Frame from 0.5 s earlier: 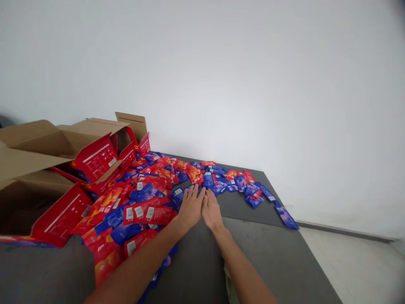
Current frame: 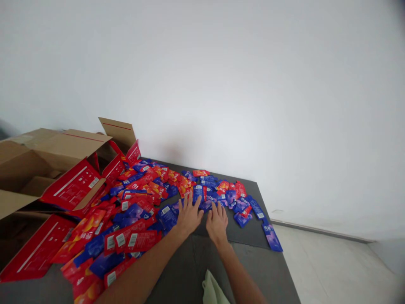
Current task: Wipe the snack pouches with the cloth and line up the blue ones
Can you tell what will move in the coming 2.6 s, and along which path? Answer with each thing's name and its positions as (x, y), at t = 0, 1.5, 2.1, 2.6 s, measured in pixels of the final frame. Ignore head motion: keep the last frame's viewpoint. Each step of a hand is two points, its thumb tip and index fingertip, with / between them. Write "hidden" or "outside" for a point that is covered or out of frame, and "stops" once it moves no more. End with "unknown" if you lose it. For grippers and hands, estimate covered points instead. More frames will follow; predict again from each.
small heap of red and blue pouches: (218, 194) (219, 206) (221, 217) (219, 213)
left hand: (201, 211)/(200, 196) (212, 228)/(208, 206) (212, 211)/(208, 201) (214, 186)/(207, 171)
right hand: (212, 212)/(213, 202) (213, 233)/(213, 213) (222, 214)/(219, 211) (225, 191)/(234, 184)

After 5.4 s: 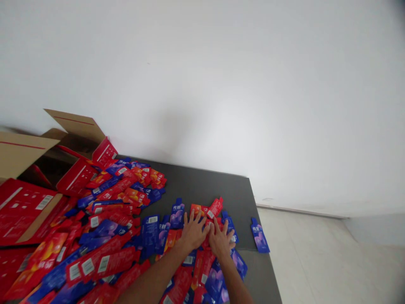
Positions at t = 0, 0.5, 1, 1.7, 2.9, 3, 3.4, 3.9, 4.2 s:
pale green cloth: outside outside outside outside outside outside outside outside (190, 303)
small heap of red and blue pouches: (202, 253) (198, 273) (199, 274) outside outside outside outside outside outside
blue snack pouch: (259, 236) (257, 233) (234, 246) hidden hidden hidden hidden hidden hidden
left hand: (209, 226)/(208, 217) (187, 247)/(183, 224) (198, 268)/(194, 246) (190, 293)/(195, 278) outside/(188, 294) outside/(187, 299) outside outside outside
right hand: (213, 226)/(216, 217) (250, 234)/(255, 226) (217, 254)/(224, 241) (209, 283)/(213, 266) (208, 297)/(210, 281) outside/(208, 289) outside outside outside

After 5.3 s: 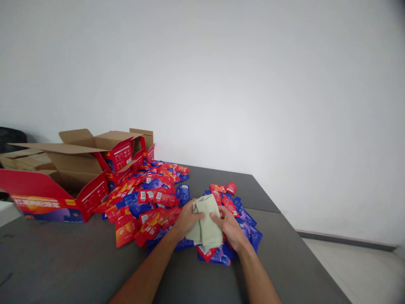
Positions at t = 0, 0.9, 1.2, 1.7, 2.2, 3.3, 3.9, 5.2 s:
pale green cloth: (206, 221) (207, 211) (217, 211) (220, 208) (207, 213) (207, 213) (206, 214) (210, 213)
blue snack pouch: (185, 244) (185, 244) (189, 242) (194, 221) (195, 220) (191, 215) (191, 218) (175, 207)
left hand: (205, 216)/(205, 203) (203, 214)/(200, 204) (199, 236)/(200, 217) (197, 217)/(197, 219) (198, 207)/(202, 206) (193, 203)/(199, 202) (194, 209)/(198, 206) (190, 212)/(190, 210)

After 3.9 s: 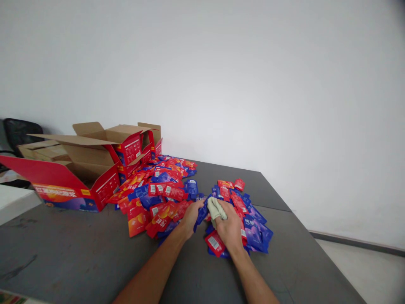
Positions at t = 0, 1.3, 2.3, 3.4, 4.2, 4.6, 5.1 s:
pale green cloth: (216, 209) (221, 209) (207, 215) (218, 210) (225, 206) (210, 214) (219, 209)
blue snack pouch: (202, 213) (186, 202) (186, 202) (186, 202) (186, 202) hidden hidden
blue snack pouch: hidden (200, 201) (206, 197) (201, 200) (208, 211) (201, 196) (184, 199)
left hand: (205, 204)/(209, 201) (199, 207)/(199, 205) (203, 198)/(201, 189) (200, 199)/(195, 187) (205, 204)/(213, 200) (203, 200)/(201, 190) (200, 206)/(200, 203)
right hand: (217, 213)/(215, 202) (221, 208)/(222, 200) (212, 220)/(206, 206) (220, 216)/(217, 201) (225, 211)/(225, 198) (212, 222)/(206, 207) (219, 210)/(219, 201)

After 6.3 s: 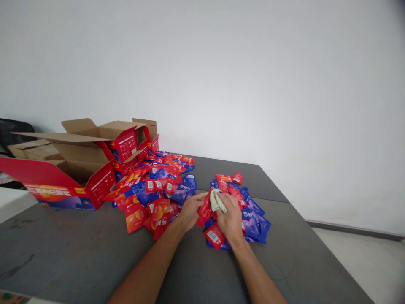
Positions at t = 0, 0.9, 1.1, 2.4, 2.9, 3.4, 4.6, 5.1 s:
pale green cloth: (217, 201) (206, 209) (203, 211) (228, 199) (226, 200) (219, 201) (220, 201) (203, 212)
red snack pouch: (205, 209) (198, 200) (207, 196) (179, 193) stops
red snack pouch: hidden hidden hidden (214, 205) (214, 207) (203, 204) (203, 201) (206, 194)
left hand: (210, 204)/(214, 194) (200, 192)/(203, 191) (201, 190)/(209, 193) (205, 201)/(211, 197) (215, 214)/(213, 210) (206, 199)/(208, 193) (202, 198)/(201, 189) (201, 191)/(205, 194)
right hand: (221, 208)/(216, 193) (209, 215)/(203, 201) (208, 215)/(201, 202) (228, 201)/(229, 191) (227, 203)/(227, 192) (220, 205)/(218, 193) (221, 205)/(220, 193) (206, 215)/(202, 202)

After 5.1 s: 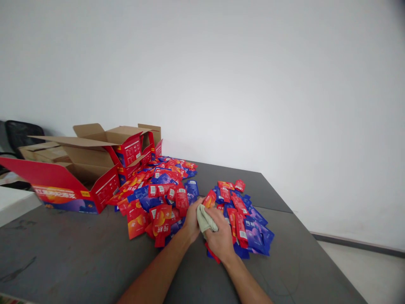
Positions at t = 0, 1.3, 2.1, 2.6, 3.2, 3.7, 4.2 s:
pale green cloth: (206, 220) (222, 211) (233, 209) (223, 208) (210, 217) (221, 211) (222, 209)
red snack pouch: (209, 202) hidden (191, 192) stops
red snack pouch: (213, 253) (213, 253) (228, 234) (212, 218) (208, 210) (205, 206) hidden
right hand: (209, 224)/(205, 209) (220, 210)/(220, 202) (234, 208)/(235, 198) (225, 212)/(223, 199) (216, 223)/(208, 208) (223, 212)/(221, 201) (219, 214)/(218, 202)

